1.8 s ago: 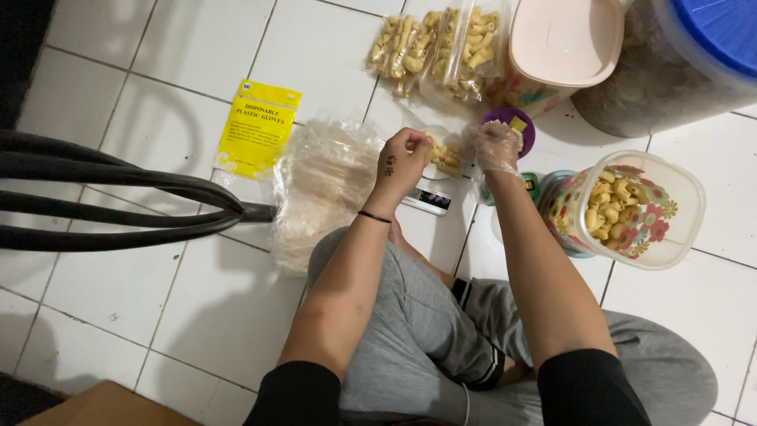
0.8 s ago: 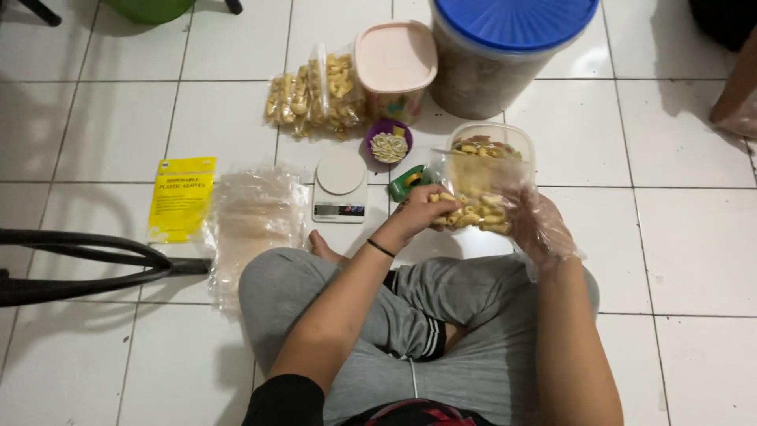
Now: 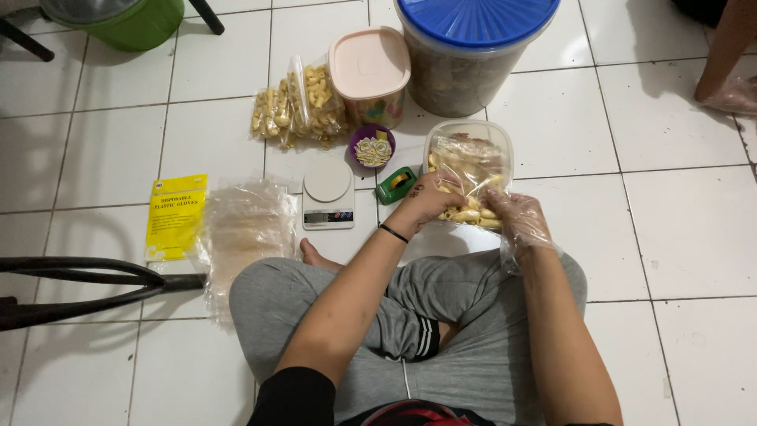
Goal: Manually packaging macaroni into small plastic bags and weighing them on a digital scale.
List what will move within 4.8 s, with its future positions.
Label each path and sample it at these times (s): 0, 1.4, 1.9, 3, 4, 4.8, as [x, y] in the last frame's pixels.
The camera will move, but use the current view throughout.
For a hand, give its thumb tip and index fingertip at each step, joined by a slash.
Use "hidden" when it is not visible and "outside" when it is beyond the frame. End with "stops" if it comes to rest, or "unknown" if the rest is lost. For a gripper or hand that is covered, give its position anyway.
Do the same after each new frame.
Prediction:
clear plastic bag of macaroni: [471, 204] [456, 233] [418, 226] [311, 175] stops
left hand: [468, 203]/[464, 187] [451, 229]/[452, 214] [401, 202]/[408, 209] [283, 164]/[283, 162] [301, 174]/[302, 174] [300, 166]/[301, 168]
right hand: [489, 189]/[489, 196] [498, 168]/[502, 167] [452, 176]/[459, 175] [334, 156]/[340, 153] [388, 236]/[383, 225] [346, 152]/[356, 140]

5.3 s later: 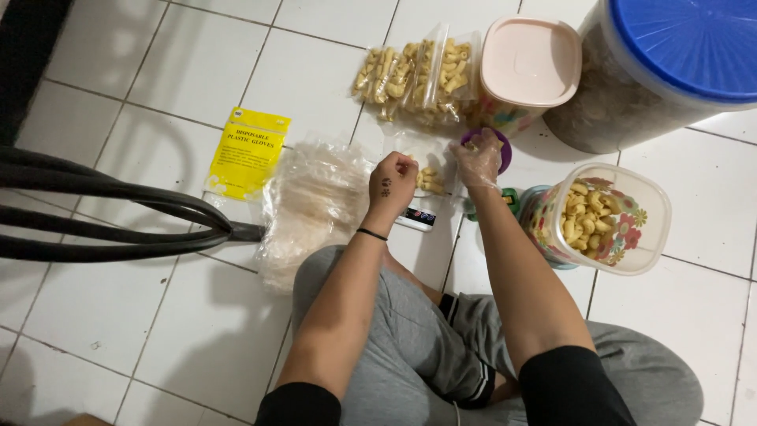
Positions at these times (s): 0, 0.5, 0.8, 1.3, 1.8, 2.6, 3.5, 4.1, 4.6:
clear plastic bag of macaroni: [427, 178] [433, 183] [504, 216] [585, 271] [597, 275] [583, 284] [565, 307] [584, 305] [559, 284]
left hand: [415, 167]/[414, 167] [426, 166]/[411, 158] [477, 205]/[456, 171] [567, 265]/[565, 247] [587, 265]/[576, 252] [595, 283]/[590, 267] [586, 310]/[587, 301] [593, 300]/[593, 289] [593, 284]/[584, 279]
right hand: [453, 147]/[487, 130] [461, 162]/[460, 167] [547, 201]/[544, 210] [627, 275]/[632, 251] [617, 301]/[624, 271] [640, 261]/[634, 261] [626, 259]/[619, 255] [691, 267]/[678, 267] [682, 266]/[642, 250]

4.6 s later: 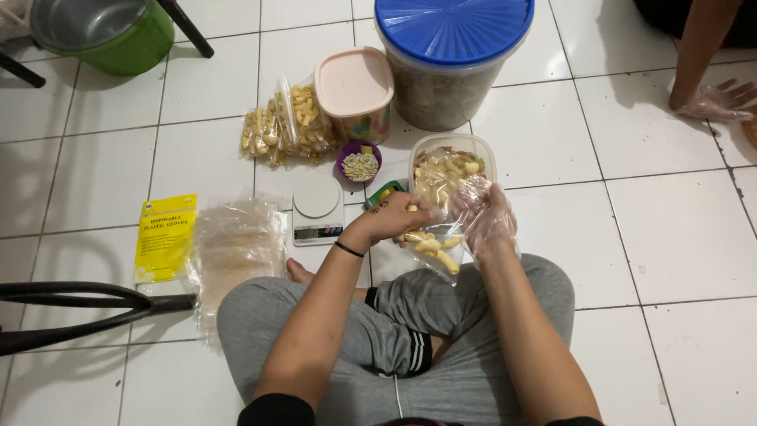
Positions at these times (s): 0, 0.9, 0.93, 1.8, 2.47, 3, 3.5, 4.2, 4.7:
clear plastic bag of macaroni: [434, 234] [361, 212] [358, 212] [308, 189] [313, 193] [307, 196] [307, 196] [340, 239] [364, 250]
left hand: [428, 217]/[429, 218] [331, 199]/[337, 189] [329, 201]/[336, 192] [275, 175]/[273, 175] [293, 190]/[293, 191] [332, 231]/[328, 232] [328, 217]/[325, 218] [340, 203]/[335, 219] [365, 219]/[361, 243]
right hand: [501, 184]/[479, 186] [377, 197]/[380, 190] [374, 194]/[376, 188] [341, 172]/[351, 162] [365, 246]/[362, 239] [356, 236]/[353, 225] [335, 158]/[348, 152] [349, 231]/[354, 236] [376, 232]/[370, 236]

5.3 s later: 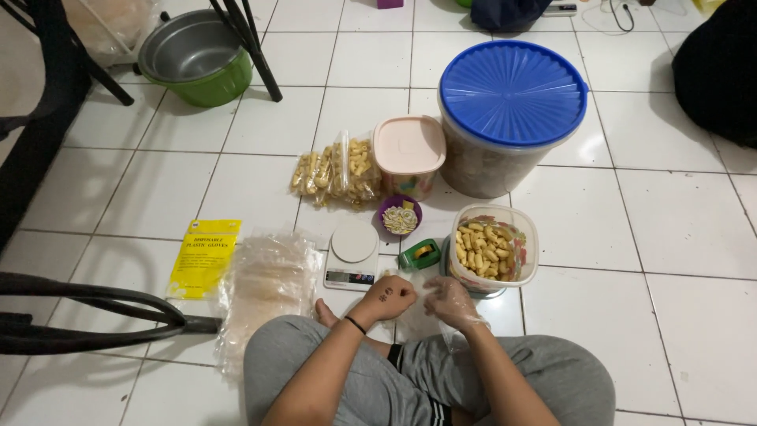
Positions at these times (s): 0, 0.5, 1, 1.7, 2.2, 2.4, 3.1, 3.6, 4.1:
clear plastic bag of macaroni: [410, 308] [397, 300] [409, 295] [380, 261] [374, 247] [374, 247] [378, 245] [379, 248] [357, 240]
left hand: [410, 291]/[402, 305] [400, 260]/[398, 270] [397, 254]/[400, 274] [359, 233]/[370, 240] [342, 227]/[354, 230] [345, 224]/[357, 231] [348, 222]/[360, 228] [351, 229]/[361, 233] [329, 223]/[341, 226]
right hand: [428, 302]/[428, 289] [435, 288]/[426, 288] [430, 297]/[416, 288] [445, 273]/[433, 272] [400, 247]/[405, 233] [410, 228]/[414, 223] [405, 213]/[408, 213] [432, 210]/[435, 210] [420, 215]/[422, 202]

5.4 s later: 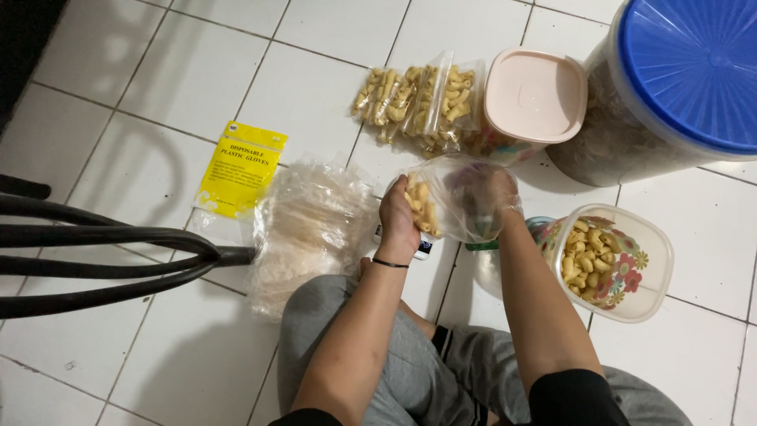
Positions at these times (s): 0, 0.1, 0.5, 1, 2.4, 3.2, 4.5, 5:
clear plastic bag of macaroni: [427, 204] [427, 204] [428, 199] [429, 202] [445, 216] [440, 215] [491, 298] [491, 291]
left hand: [401, 172]/[410, 176] [401, 171]/[411, 175] [400, 171]/[411, 175] [402, 177]/[412, 182] [423, 179]/[445, 195] [409, 181]/[430, 195] [494, 253]/[487, 266] [478, 240]/[472, 263]
right hand: [460, 169]/[456, 174] [462, 173]/[458, 181] [494, 178]/[498, 177] [545, 209]/[554, 200] [449, 230]/[456, 223] [487, 300]/[484, 274] [522, 296]/[521, 284] [513, 284]/[512, 281]

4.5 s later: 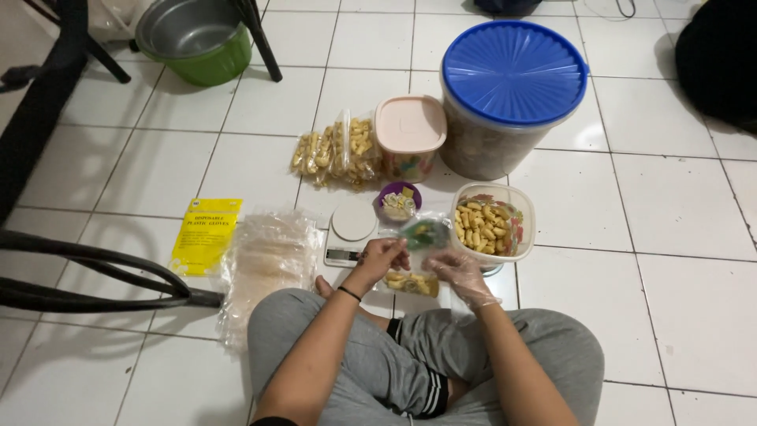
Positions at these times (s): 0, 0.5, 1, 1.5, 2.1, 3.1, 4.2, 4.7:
left hand: [406, 241]/[408, 255] [393, 235]/[396, 255] [393, 225]/[386, 252] [393, 232]/[401, 238] [396, 250]/[393, 251] [414, 260]/[411, 258] [399, 245]/[403, 240] [396, 241]/[403, 237]
right hand: [429, 262]/[429, 257] [427, 262]/[428, 261] [430, 259]/[435, 266] [432, 252]/[446, 238] [428, 265]/[432, 265] [434, 256]/[437, 248] [436, 253]/[434, 253] [442, 251]/[440, 247]

